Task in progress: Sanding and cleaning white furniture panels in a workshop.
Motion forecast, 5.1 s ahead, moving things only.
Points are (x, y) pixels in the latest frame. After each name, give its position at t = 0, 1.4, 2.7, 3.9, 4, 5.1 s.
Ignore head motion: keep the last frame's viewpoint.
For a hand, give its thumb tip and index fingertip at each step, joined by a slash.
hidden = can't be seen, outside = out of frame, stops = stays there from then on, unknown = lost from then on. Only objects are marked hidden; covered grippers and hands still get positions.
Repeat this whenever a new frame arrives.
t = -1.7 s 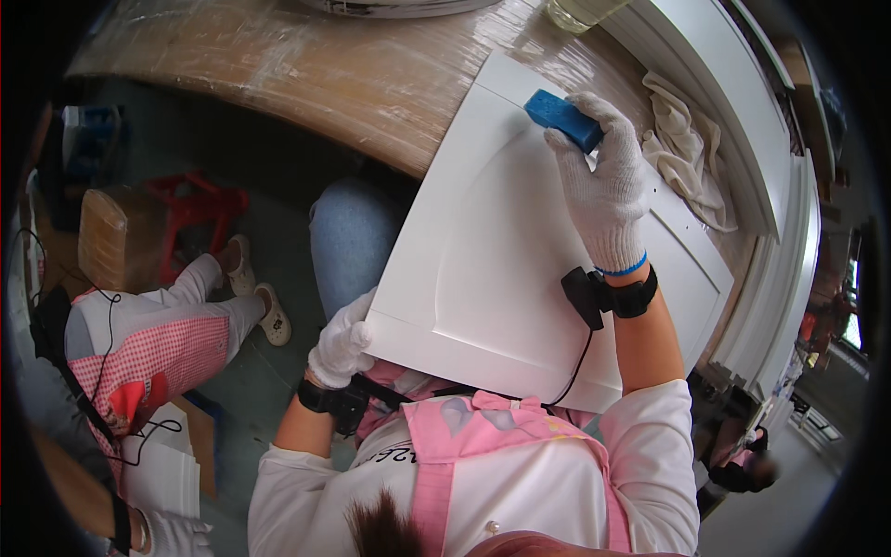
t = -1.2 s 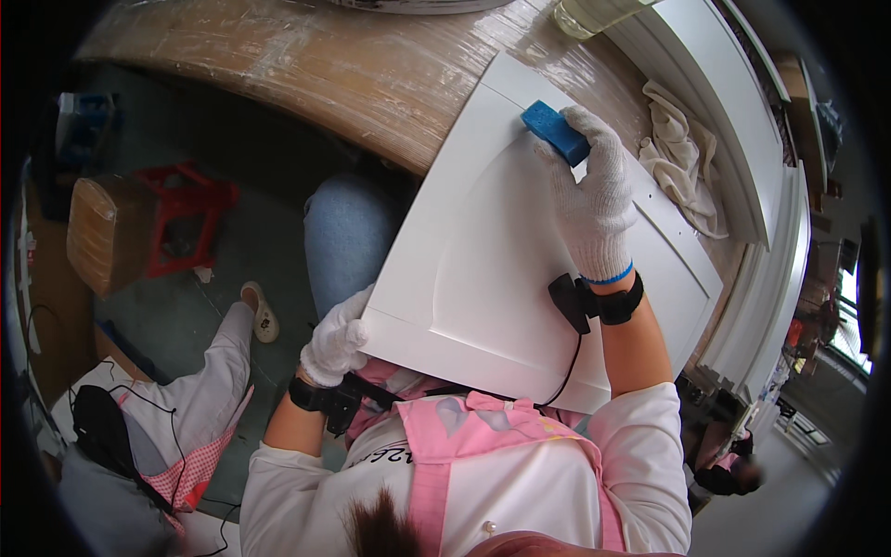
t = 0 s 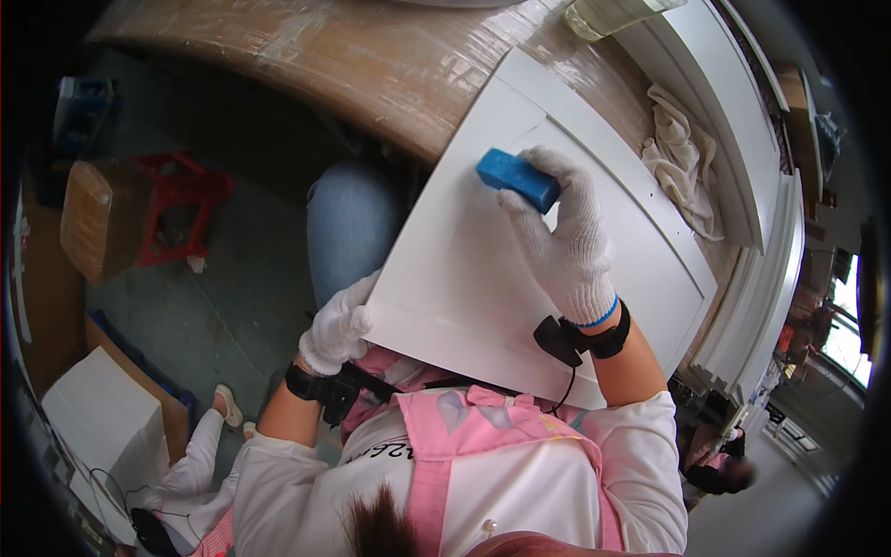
white cabinet door panel: (536, 248) (549, 243) (559, 258) (646, 360) (631, 344) (577, 281)
blue sanding block: (518, 180) (515, 262) outside stops
left hand: (363, 312)/(400, 272) (359, 306)/(405, 260) (349, 279)/(371, 258) (455, 235)/(489, 149) (419, 230)/(438, 145) (363, 250)/(382, 237)
right hand: (499, 203)/(525, 163) (505, 282)/(525, 229) (668, 263)/(668, 239) (705, 434)/(707, 428) (692, 421)/(696, 412) (663, 404)/(667, 394)

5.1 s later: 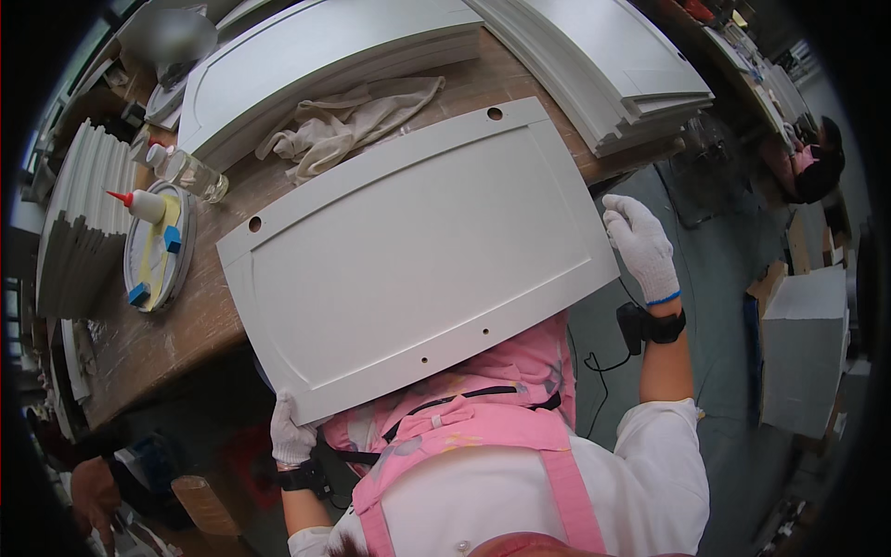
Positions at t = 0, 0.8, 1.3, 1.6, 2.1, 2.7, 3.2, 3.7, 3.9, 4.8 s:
white cabinet door panel: (418, 258) (402, 281) (402, 286) (398, 279) (395, 276) (397, 282) (415, 261) (467, 239) (467, 239) (436, 258)
off-white cloth rag: (341, 128) (329, 106) (410, 93) stops
metal utility blade: hidden hidden hidden hidden hidden (360, 182) (459, 276) (401, 316) (425, 294) (579, 254)
left hand: (276, 396)/(289, 380) (320, 407)/(323, 391) (321, 411)/(328, 394) (325, 409)/(334, 396) (321, 407)/(333, 394) (310, 407)/(318, 391) (303, 404)/(290, 395) (370, 342)/(361, 317) (413, 323)/(418, 321) (262, 325)/(226, 309)
right hand: (608, 216)/(605, 203) (340, 108)/(342, 94) (285, 146)/(286, 140) (300, 134)/(296, 132) (297, 140)/(298, 133) (380, 166)/(373, 170) (488, 275)/(478, 269) (409, 321)/(393, 312) (427, 306)/(411, 293) (577, 273)/(590, 244)

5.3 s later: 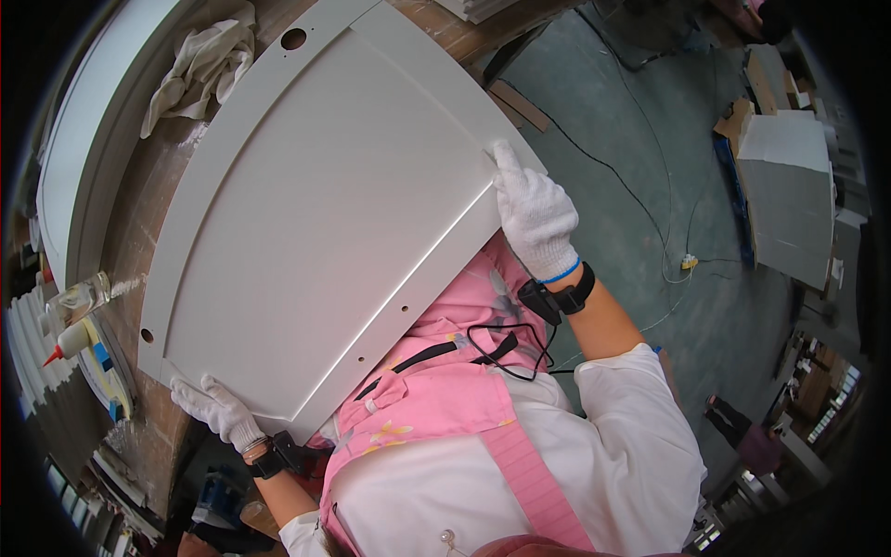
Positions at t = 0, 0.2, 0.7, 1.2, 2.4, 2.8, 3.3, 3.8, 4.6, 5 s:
white cabinet door panel: (334, 213) (334, 213) (334, 214) (334, 213) (306, 204) (307, 194) stops
metal utility blade: (493, 157) (494, 161) (512, 168) (473, 153) (550, 143) (545, 135) (550, 115) (501, 131) (511, 128) (503, 130)
right hand: (496, 183)/(503, 142) (498, 185)/(502, 144) (497, 174)/(502, 155) (486, 165)/(490, 161) (523, 147)/(530, 170) (537, 158)/(534, 140) (536, 145)/(535, 109) (519, 147)/(506, 115) (521, 147)/(511, 113) (515, 148)/(505, 117)

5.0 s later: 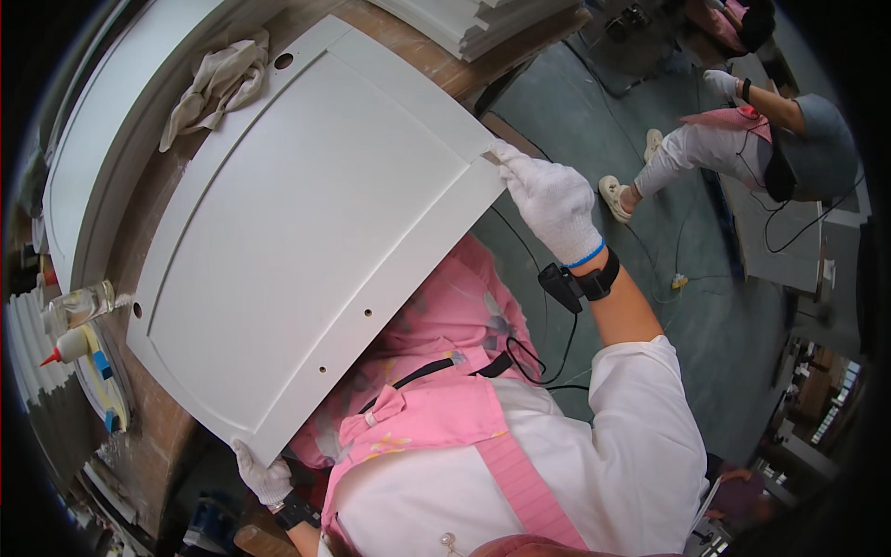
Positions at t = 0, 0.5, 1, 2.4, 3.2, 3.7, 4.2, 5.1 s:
metal utility blade: (494, 159) (505, 145) (493, 158) (516, 140) (508, 124) (550, 127) (541, 132) (374, 303)
right hand: (505, 175)/(495, 147) (517, 165)/(513, 133) (516, 163)/(508, 134) (528, 158)/(521, 131) (511, 145)/(504, 115) (545, 142)/(549, 118) (547, 146)/(540, 144) (397, 297)/(374, 281)

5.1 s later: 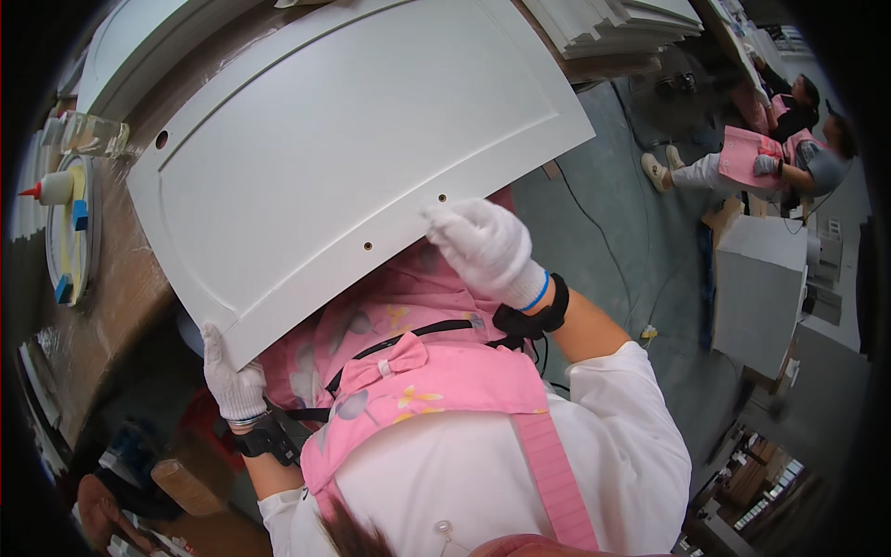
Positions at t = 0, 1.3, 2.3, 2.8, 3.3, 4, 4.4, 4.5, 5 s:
white cabinet door panel: (355, 146) (304, 162) (266, 195) (265, 196) (265, 197) (269, 197) (268, 193) stops
metal utility blade: (429, 219) (260, 352) (255, 295) (249, 292) (246, 297) (238, 298) (244, 287) (242, 287) (254, 297)
left hand: (205, 328)/(213, 308) (205, 362)/(239, 322) (243, 353)/(263, 335) stops
right hand: (454, 220)/(439, 196) (301, 348)/(277, 340) (274, 281)/(241, 281) (272, 285)/(241, 285) (265, 289)/(237, 288) (270, 291)/(232, 292) (273, 279)/(238, 279) (268, 277)/(234, 276) (270, 276)/(243, 274)

